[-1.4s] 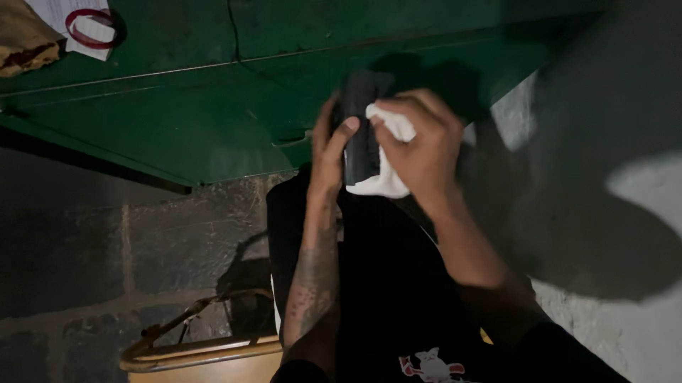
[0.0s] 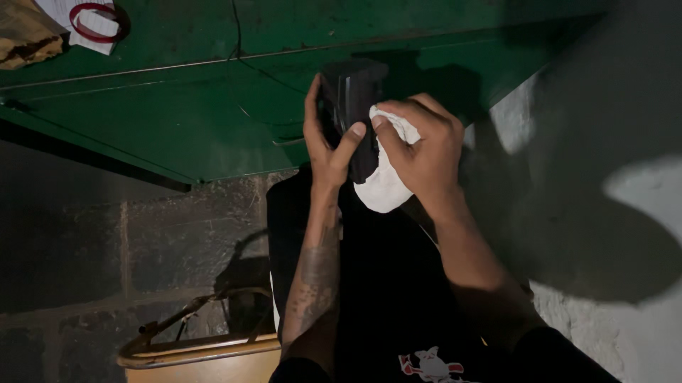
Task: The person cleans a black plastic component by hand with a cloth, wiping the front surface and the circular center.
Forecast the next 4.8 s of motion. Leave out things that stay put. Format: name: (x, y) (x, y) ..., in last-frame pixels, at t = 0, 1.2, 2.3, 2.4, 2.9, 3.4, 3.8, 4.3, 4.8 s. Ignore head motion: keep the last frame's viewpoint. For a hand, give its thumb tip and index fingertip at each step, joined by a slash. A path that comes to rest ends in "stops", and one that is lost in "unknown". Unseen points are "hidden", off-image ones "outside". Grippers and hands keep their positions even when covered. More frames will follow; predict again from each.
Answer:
black plastic component: (354, 117) (356, 116) (349, 113) (347, 116) (336, 117) (344, 117) (341, 116) (352, 126) (359, 130)
white cloth: (386, 170) (390, 166) (387, 167) (386, 186) (399, 183) (383, 197) (377, 198) (374, 169) (394, 203)
left hand: (362, 125)/(323, 73) (366, 127)/(322, 75) (353, 124)/(316, 76) (348, 124)/(312, 77) (330, 126)/(302, 76) (340, 128)/(309, 74) (337, 127)/(312, 76) (338, 125)/(324, 81) (343, 128)/(330, 83)
right hand: (381, 118)/(382, 104) (385, 116)/(392, 105) (371, 137)/(372, 122) (369, 148)/(369, 135) (395, 144)/(393, 132) (379, 149)/(379, 137) (366, 152)/(366, 139) (365, 132)/(367, 118) (380, 163)/(376, 152)

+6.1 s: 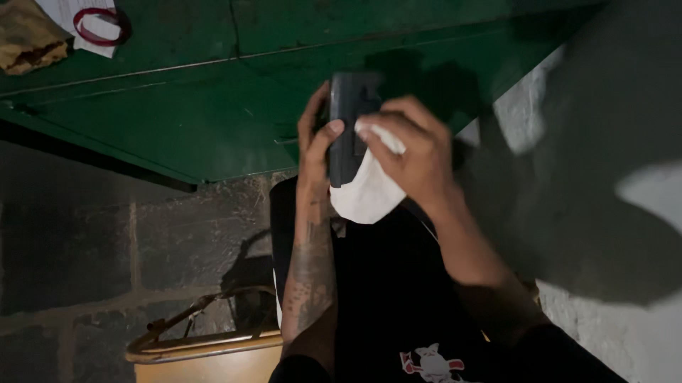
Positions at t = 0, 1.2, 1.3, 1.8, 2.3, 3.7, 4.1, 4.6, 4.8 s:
black plastic component: (351, 126) (361, 126) (354, 127) (357, 129) (347, 124) (334, 128) (320, 134) (335, 137) (335, 137)
white cloth: (370, 181) (377, 152) (370, 161) (375, 160) (366, 186) (369, 163) (359, 173) (358, 158) (365, 159)
left hand: (335, 123)/(329, 82) (347, 123)/(341, 89) (341, 119)/(333, 85) (344, 129)/(341, 89) (333, 121)/(327, 82) (289, 122)/(317, 105) (274, 125)/(300, 107) (294, 135)/(319, 110) (292, 133)/(319, 113)
right hand: (361, 130)/(364, 115) (371, 119)/(374, 105) (366, 130)/(367, 116) (368, 125)/(373, 110) (356, 142)/(359, 127) (363, 127)/(364, 112) (354, 127)/(356, 111) (353, 114)/(357, 98) (361, 113)/(360, 98)

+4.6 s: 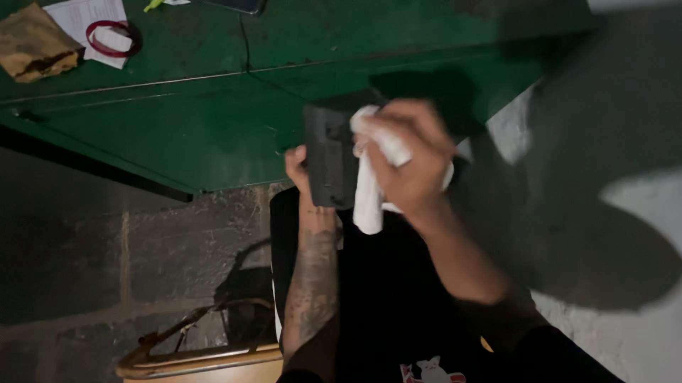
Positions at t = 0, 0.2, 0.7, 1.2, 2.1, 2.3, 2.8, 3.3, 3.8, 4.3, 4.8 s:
black plastic component: (341, 151) (341, 151) (343, 152) (347, 191) (361, 173) (364, 155) (356, 138) (365, 120) (356, 137) (348, 126) (346, 127)
white cloth: (370, 172) (376, 174) (375, 178) (383, 211) (432, 136) (429, 179) (393, 132) (401, 177) (376, 101) (385, 162) (391, 179)
left hand: (302, 149)/(326, 125) (299, 146)/(326, 128) (301, 153)/(327, 125) (322, 203)/(364, 128) (333, 205)/(363, 127) (357, 172)/(341, 99) (379, 135)/(323, 101) (303, 114)/(319, 90) (321, 116)/(325, 92) (352, 129)/(303, 78) (356, 134)/(307, 74)
right hand: (366, 131)/(371, 116) (373, 129)/(374, 116) (381, 132)/(386, 119) (368, 153)/(371, 140) (429, 103)/(433, 96) (464, 120)/(469, 116) (387, 157)/(403, 113) (409, 134)/(409, 103) (387, 135)/(380, 107) (389, 175)/(371, 144) (373, 150)/(378, 116)

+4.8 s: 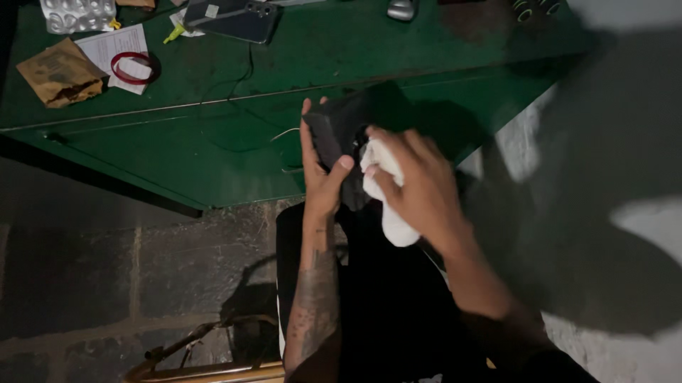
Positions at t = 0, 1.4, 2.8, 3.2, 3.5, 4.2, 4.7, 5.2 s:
black plastic component: (345, 147) (351, 145) (361, 150) (362, 155) (364, 156) (364, 145) (363, 148) (357, 146)
white cloth: (388, 196) (388, 192) (406, 209) (392, 207) (399, 217) (369, 221) (396, 233) (382, 226)
left hand: (354, 153)/(309, 98) (381, 160)/(315, 100) (350, 164)/(321, 99) (338, 160)/(331, 100) (345, 165)/(333, 99) (368, 161)/(324, 99) (364, 162)/(329, 98) (370, 165)/(323, 98)
right hand: (370, 168)/(374, 137) (380, 159)/(380, 146) (422, 168)/(405, 144) (394, 164)/(377, 136) (406, 171)/(383, 153) (381, 181)/(375, 151) (405, 173)/(390, 147) (389, 183)/(380, 166)

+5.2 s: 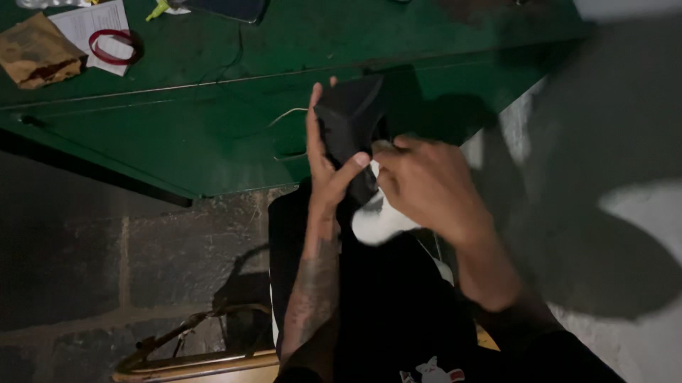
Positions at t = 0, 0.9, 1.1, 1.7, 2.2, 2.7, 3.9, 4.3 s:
white cloth: (378, 215) (396, 234) (396, 224) (374, 222) (379, 215) (413, 227) (382, 226) (383, 208)
left hand: (367, 152)/(318, 82) (357, 156)/(324, 83) (332, 149)/(324, 80) (334, 152)/(319, 82) (359, 159)/(326, 84) (336, 153)/(312, 81) (341, 155)/(312, 83) (334, 153)/(316, 82)
right hand: (386, 171)/(377, 154) (382, 177)/(371, 165) (398, 171)/(379, 150) (374, 185)/(357, 164) (385, 172)/(382, 159) (403, 168)/(391, 155) (376, 178)/(357, 163) (387, 183)/(366, 161)

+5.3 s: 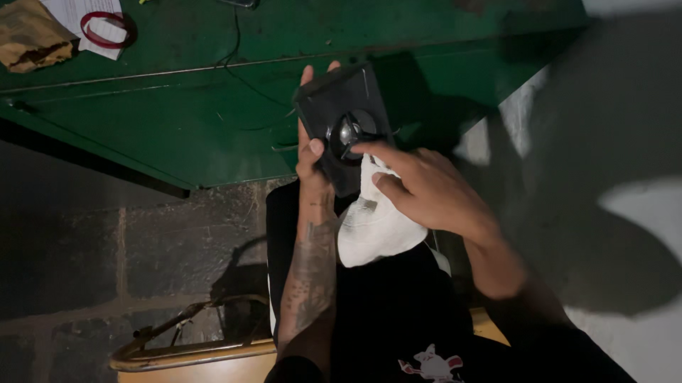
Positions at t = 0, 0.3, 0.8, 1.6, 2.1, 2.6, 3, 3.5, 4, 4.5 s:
black plastic component: (345, 126) (347, 127) (345, 126) (347, 126) (345, 124) (341, 118) (364, 126) (371, 119) (366, 148) (367, 161)
white cloth: (377, 219) (379, 214) (380, 217) (382, 215) (378, 205) (368, 207) (388, 147) (377, 156) (404, 150) (418, 169)
left hand: (324, 140)/(311, 65) (326, 141)/(311, 66) (327, 141)/(310, 65) (330, 140)/(311, 66) (326, 139)/(309, 65) (322, 129)/(301, 66) (360, 112)/(339, 68) (363, 120)/(338, 66) (354, 123)/(357, 91) (342, 136)/(358, 107)
right hand: (379, 179)/(358, 152) (377, 178)/(357, 150) (377, 178)/(356, 151) (378, 177)/(357, 152) (380, 170)/(388, 140) (372, 167)/(362, 152) (391, 103)/(408, 82) (369, 144)/(376, 130) (401, 76)/(398, 60) (407, 93)/(399, 91)

